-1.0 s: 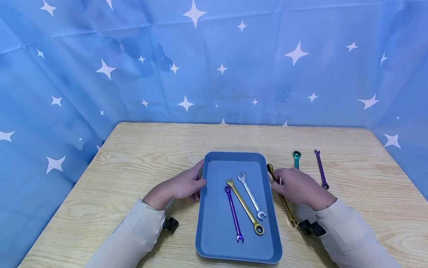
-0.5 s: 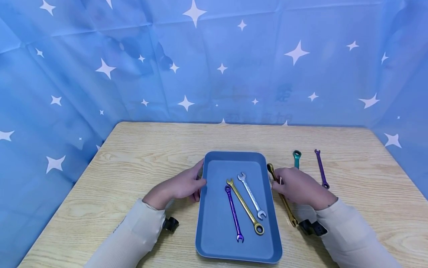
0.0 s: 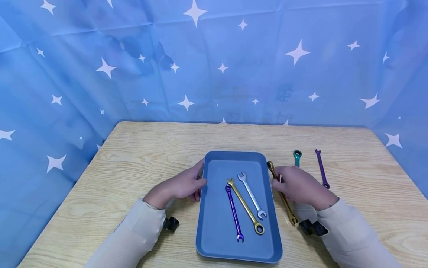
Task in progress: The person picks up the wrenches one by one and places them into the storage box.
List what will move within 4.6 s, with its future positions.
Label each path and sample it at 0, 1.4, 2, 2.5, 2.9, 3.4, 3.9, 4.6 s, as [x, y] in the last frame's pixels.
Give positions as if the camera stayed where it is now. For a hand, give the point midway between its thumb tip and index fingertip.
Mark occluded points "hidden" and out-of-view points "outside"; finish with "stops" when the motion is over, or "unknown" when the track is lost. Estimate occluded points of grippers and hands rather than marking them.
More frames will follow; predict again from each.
dark gold ratchet wrench: [282, 194] [278, 193] [276, 192] [275, 192] [275, 192] stops
right hand: [280, 185] [278, 184] [276, 183] [275, 183] [275, 183] [275, 184] [274, 184] [270, 181]

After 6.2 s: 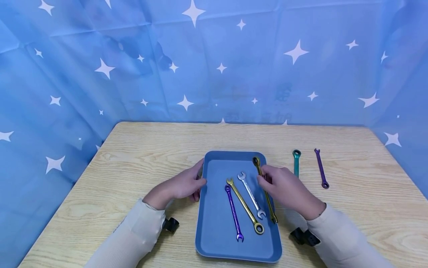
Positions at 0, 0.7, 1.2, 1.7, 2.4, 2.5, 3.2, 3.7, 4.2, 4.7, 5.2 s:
dark gold ratchet wrench: [265, 190] [262, 196] [261, 201] stops
right hand: [268, 182] [264, 189] [263, 194] [265, 195] [261, 191] [262, 189] [272, 179] [278, 176] [284, 176] [288, 177] [291, 177]

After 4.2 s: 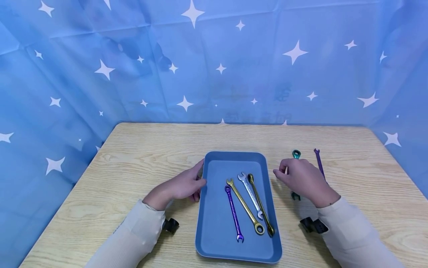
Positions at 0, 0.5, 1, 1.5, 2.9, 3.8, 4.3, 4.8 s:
right hand: [284, 176] [288, 177] [291, 177] [294, 177] [303, 179] [300, 184] stops

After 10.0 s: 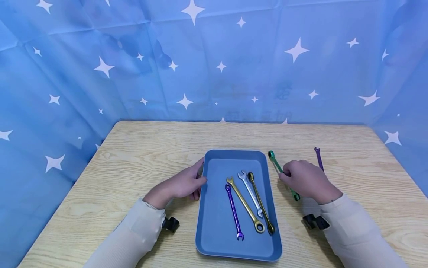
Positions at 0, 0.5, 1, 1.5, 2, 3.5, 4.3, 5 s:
teal green ratchet wrench: [284, 176] [282, 174] [279, 173] [276, 174] [272, 176] [269, 179] [267, 182] [265, 184]
right hand: [293, 180] [291, 178] [289, 177] [285, 179] [282, 180] [279, 183] [275, 187] [273, 188]

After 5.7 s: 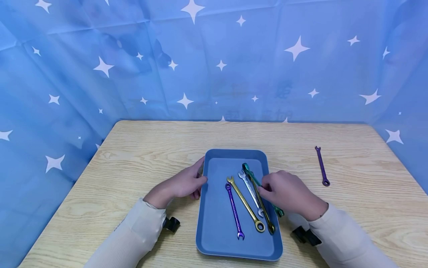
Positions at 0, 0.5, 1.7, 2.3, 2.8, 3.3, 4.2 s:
teal green ratchet wrench: [263, 190] [262, 192] [258, 195] stops
right hand: [272, 192] [270, 194] [267, 198] [264, 200] [264, 200] [268, 189] [274, 183]

